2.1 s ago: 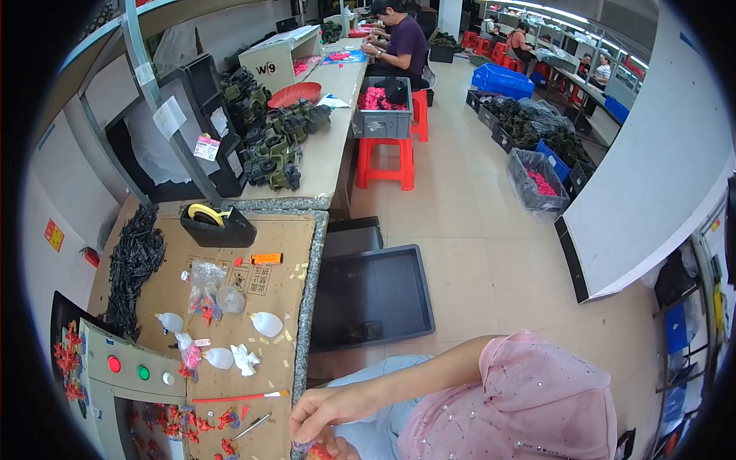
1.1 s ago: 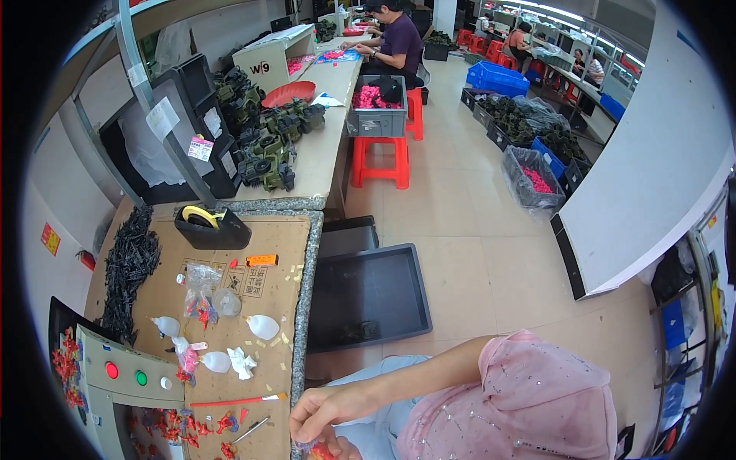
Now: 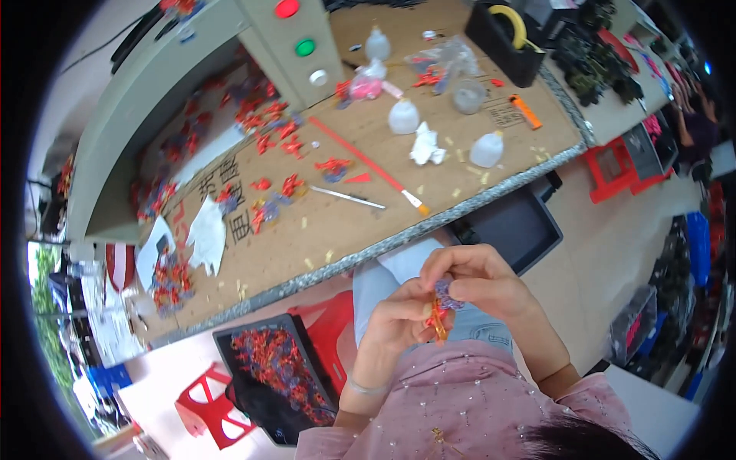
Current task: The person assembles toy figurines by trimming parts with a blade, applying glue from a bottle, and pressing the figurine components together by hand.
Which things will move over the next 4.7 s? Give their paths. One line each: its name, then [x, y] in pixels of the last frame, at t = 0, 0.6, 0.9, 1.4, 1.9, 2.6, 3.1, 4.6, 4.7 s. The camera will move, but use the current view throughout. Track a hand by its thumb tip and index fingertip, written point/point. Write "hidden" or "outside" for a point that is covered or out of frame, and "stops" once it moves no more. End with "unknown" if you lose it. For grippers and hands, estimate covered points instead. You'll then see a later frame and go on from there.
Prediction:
red toy figurine with blue base: [440, 310] [421, 306] [425, 331] [427, 332] [411, 290] [395, 284] [416, 299] [422, 293] [422, 293]
left hand: [418, 308]/[448, 296] [401, 306]/[431, 295] [407, 326]/[431, 320] [405, 330]/[420, 324] [397, 308]/[400, 295] [387, 295]/[367, 262] [397, 293]/[390, 287] [404, 290]/[397, 284] [404, 290]/[397, 284]
right hand: [453, 292]/[430, 285] [429, 289]/[414, 288] [435, 318]/[412, 310] [432, 323]/[420, 302] [427, 276]/[415, 250] [413, 281]/[405, 267] [427, 288]/[419, 282] [440, 282]/[426, 277] [440, 282]/[426, 277]

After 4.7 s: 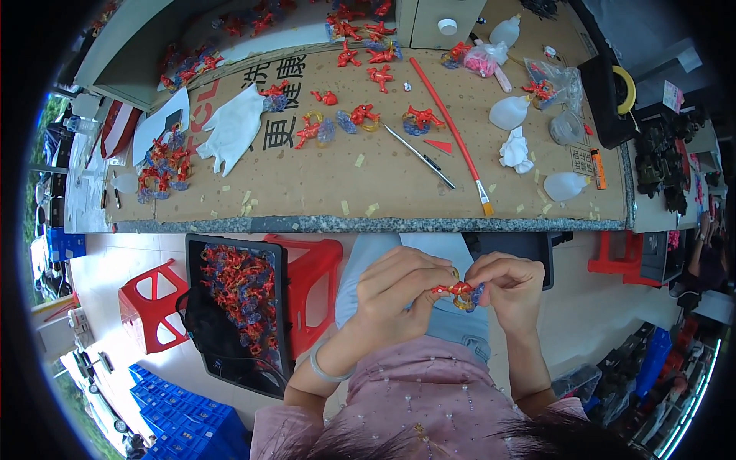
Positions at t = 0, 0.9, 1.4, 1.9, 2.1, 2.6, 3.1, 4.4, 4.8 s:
red toy figurine with blue base: [460, 293] [463, 294] [463, 294] [463, 294] [463, 294] [461, 294] [461, 297] [423, 276] [440, 272]
right hand: [474, 287]/[469, 279] [477, 288]/[471, 280] [475, 288]/[470, 280] [475, 288]/[471, 279] [474, 287]/[470, 279] [471, 289]/[470, 280] [472, 292]/[470, 281] [446, 287]/[445, 276] [472, 288]/[473, 277]

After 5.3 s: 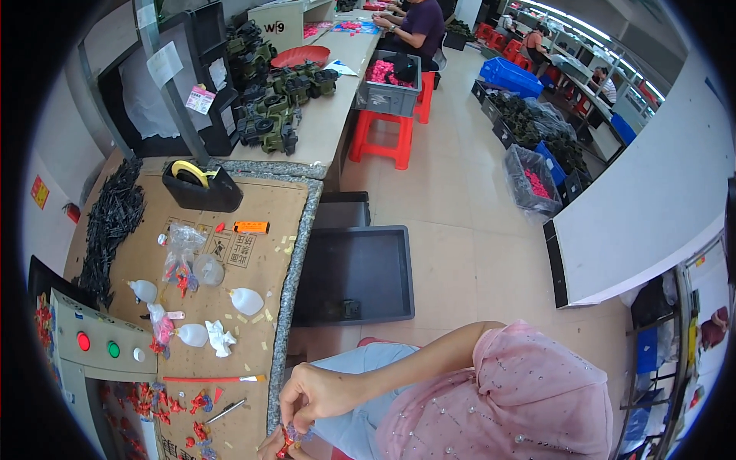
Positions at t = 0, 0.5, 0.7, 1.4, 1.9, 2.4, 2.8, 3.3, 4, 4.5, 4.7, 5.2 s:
red toy figurine with blue base: [289, 442] [286, 438] [288, 443] [311, 430] [310, 431] [294, 413] [289, 414] [287, 415] outside outside hidden hidden
left hand: [291, 440]/[281, 438] [289, 436]/[279, 434] [290, 437]/[272, 435] [299, 434]/[294, 437] [302, 435]/[295, 439] [300, 418]/[288, 416] [291, 421]/[286, 413] [294, 422]/[282, 418] outside outside outside [127, 444]/[117, 438]

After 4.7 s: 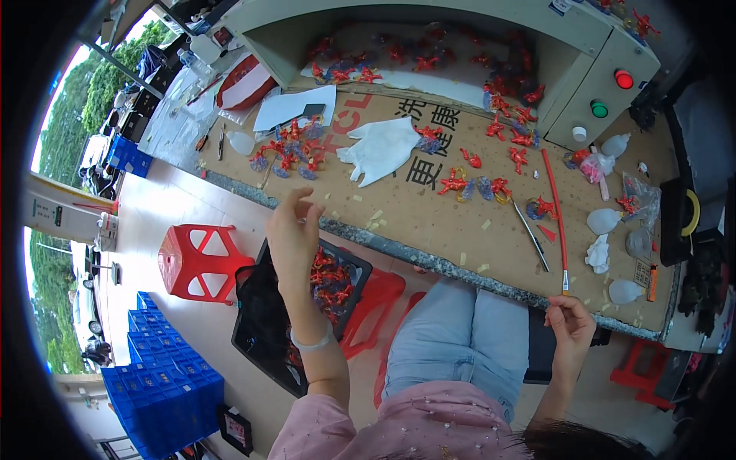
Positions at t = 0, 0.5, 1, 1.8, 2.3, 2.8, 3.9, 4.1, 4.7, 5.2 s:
red toy figurine with blue base: hidden hidden hidden [530, 320] [521, 337] [525, 351] [523, 341] [518, 340] stops
left hand: [318, 207]/[309, 192] [398, 42]/[400, 30] [418, 31]/[419, 9] [521, 323]/[534, 300] [515, 345]/[529, 312] [518, 356]/[531, 322] [518, 343]/[519, 323] [516, 352]/[524, 325] [515, 353]/[526, 324] [511, 346]/[529, 315]
right hand: [551, 308]/[552, 301] [544, 314]/[546, 309] [540, 309]/[539, 302] [545, 319]/[547, 303] [536, 333]/[535, 326] [534, 341]/[534, 337] [534, 343]/[540, 338] [529, 343]/[536, 337] [533, 340]/[537, 339] [527, 340]/[534, 336]

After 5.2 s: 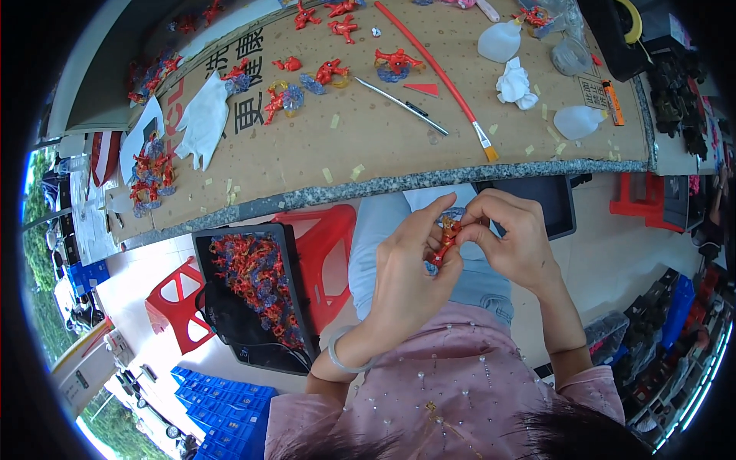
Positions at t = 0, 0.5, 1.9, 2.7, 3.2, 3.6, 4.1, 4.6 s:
red toy figurine with blue base: [446, 237] [449, 235] [458, 242] [465, 240] [431, 194] [397, 149] [427, 130] [449, 130]
left hand: [447, 250]/[449, 202] [454, 247]/[448, 198] [460, 260]/[456, 205] [462, 255]/[460, 198] [435, 214]/[428, 152] [413, 166]/[408, 121] [437, 146]/[428, 97] [465, 147]/[446, 90]
right hand: [465, 234]/[472, 225] [466, 216]/[469, 217] [469, 234]/[482, 233] [484, 223]/[485, 223] [447, 192]/[464, 184] [412, 146]/[422, 143] [446, 127]/[453, 122] [472, 127]/[482, 122]

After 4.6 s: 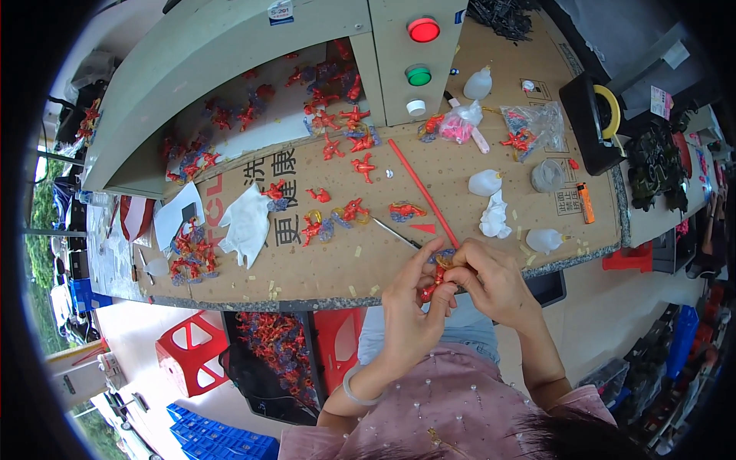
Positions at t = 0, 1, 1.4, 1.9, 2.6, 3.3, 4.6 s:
red toy figurine with blue base: [439, 274] [419, 303] [419, 300] [410, 289] [420, 285] [355, 268] [386, 278]
slim metal craft knife: [398, 235] [398, 235] [398, 235] [398, 235] [398, 235] [401, 234] [441, 266]
left hand: [449, 284]/[439, 243] [427, 312]/[418, 273] [428, 313]/[421, 272] [421, 297]/[409, 262] [432, 296]/[417, 259] [360, 273]/[348, 246] [395, 284]/[380, 251]
right hand: [455, 271]/[462, 268] [431, 295]/[440, 294] [435, 295]/[443, 295] [431, 294]/[435, 291] [440, 300]/[443, 295] [421, 246]/[422, 235] [458, 286]/[446, 268]

